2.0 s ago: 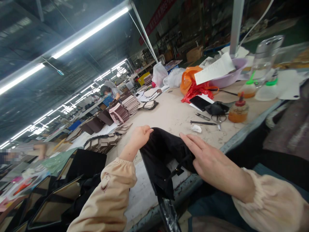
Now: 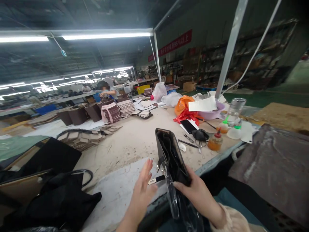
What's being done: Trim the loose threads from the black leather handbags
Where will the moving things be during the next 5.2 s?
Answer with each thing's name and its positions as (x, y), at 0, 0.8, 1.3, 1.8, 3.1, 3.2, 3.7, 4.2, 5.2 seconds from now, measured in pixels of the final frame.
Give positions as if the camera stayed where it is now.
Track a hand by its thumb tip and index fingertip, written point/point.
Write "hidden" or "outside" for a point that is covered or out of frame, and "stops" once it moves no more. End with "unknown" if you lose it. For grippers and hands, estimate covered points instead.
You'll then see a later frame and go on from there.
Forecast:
black leather handbag: (174, 164) (164, 166) (165, 164) (169, 171) (163, 178) (163, 178) (162, 180) (165, 180) (167, 173)
left hand: (154, 182)/(149, 161) (127, 194)/(128, 172) (146, 169)/(141, 157) (142, 174)/(145, 160) (146, 171)/(146, 159) (146, 172)/(145, 159) (139, 170)/(142, 163) stops
right hand: (177, 181)/(179, 159) (193, 208)/(188, 174) (186, 202)/(183, 174) unknown

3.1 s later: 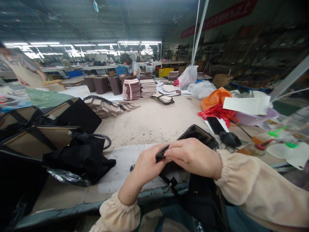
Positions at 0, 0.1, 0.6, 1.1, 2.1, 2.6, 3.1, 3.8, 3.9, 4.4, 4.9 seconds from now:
black leather handbag: (193, 175) (193, 175) (192, 177) (196, 178) (196, 171) (194, 171) (197, 170) (196, 167) (196, 167) (192, 166) (190, 164)
left hand: (170, 159)/(172, 147) (170, 160)/(170, 147) (164, 156)/(167, 150) (165, 156)/(169, 151) (164, 155)/(167, 151) (165, 155)/(167, 153) (172, 150)/(174, 150) (172, 150)/(171, 153) (172, 150)/(170, 153) (169, 146)/(166, 150) (176, 137)/(168, 143)
right hand: (171, 157)/(167, 160) (170, 156)/(167, 159) (169, 152)/(170, 156) (169, 150)/(175, 155) (178, 144)/(182, 146) (177, 142)/(182, 145) (179, 144)/(182, 145) (185, 139)/(187, 140) (185, 139)/(187, 140) (183, 138)/(181, 137) (182, 135)/(181, 133)

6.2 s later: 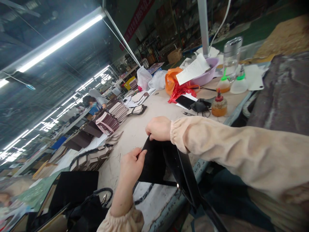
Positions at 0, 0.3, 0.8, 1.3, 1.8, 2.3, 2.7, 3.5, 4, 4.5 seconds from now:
left hand: (144, 151)/(140, 161) (145, 149)/(143, 159) (147, 142)/(147, 148) (147, 142)/(146, 150) (148, 142)/(146, 150) (149, 135)/(149, 140) (150, 135)/(149, 140) (152, 132)/(152, 134) (151, 130)/(150, 136) (151, 128)/(150, 134)
right hand: (151, 139)/(151, 136) (151, 139)/(151, 136) (151, 139)/(149, 135) (153, 132)/(150, 128) (153, 131)/(153, 130) (153, 131)/(153, 129) (156, 128)/(154, 126) (155, 128)/(156, 128) (170, 123)/(167, 115) (207, 216)/(192, 179)

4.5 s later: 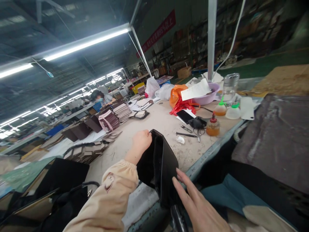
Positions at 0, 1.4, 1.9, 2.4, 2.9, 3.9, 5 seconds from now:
black leather handbag: (159, 168) (164, 161) (162, 167) (162, 171) (161, 169) (160, 167) (158, 167)
left hand: (150, 133)/(148, 138) (145, 149)/(136, 160) (145, 169)/(142, 181) (164, 153)/(160, 152) (161, 144)/(159, 148) stops
right hand: (183, 218)/(175, 180) (202, 179)/(194, 160) (192, 149)/(188, 151) (188, 154)/(177, 139) (175, 147)/(172, 143) (176, 145)/(177, 146) (170, 144)/(174, 149)

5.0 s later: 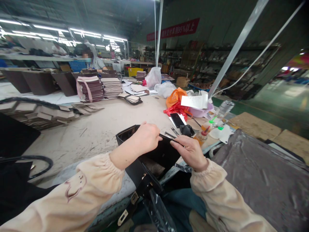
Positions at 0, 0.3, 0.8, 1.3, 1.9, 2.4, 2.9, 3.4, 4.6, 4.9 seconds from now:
left hand: (161, 138)/(156, 140) (161, 137)/(155, 139) (160, 136)/(155, 138) (159, 135)/(156, 137) (154, 133)/(150, 135) (155, 131)/(150, 133) (155, 130)/(149, 133) (155, 130)/(150, 132) (147, 128)/(142, 132) (147, 127)/(141, 131)
right hand: (173, 142)/(173, 148) (173, 142)/(170, 137) (174, 148)/(172, 148) (171, 139)/(171, 131) (168, 136)/(167, 138) (168, 136)/(168, 139) (168, 136)/(168, 140) (165, 139)/(165, 137) (160, 131)/(163, 135) (160, 131)/(163, 136)

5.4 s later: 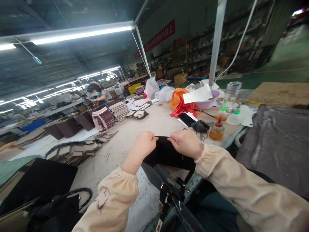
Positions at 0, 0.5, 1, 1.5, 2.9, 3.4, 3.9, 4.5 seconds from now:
left hand: (157, 138)/(154, 142) (154, 139)/(153, 144) (157, 138)/(153, 144) (156, 139)/(153, 145) (151, 140)/(148, 146) (151, 139)/(147, 144) (150, 139)/(147, 144) (149, 143)/(150, 148)
right hand: (169, 138)/(174, 142) (157, 138)/(164, 140) (171, 142)/(178, 142) (182, 144)/(190, 147) (159, 140)/(164, 143) (159, 141)/(165, 144) (156, 142)/(161, 142) (154, 140)/(157, 142)

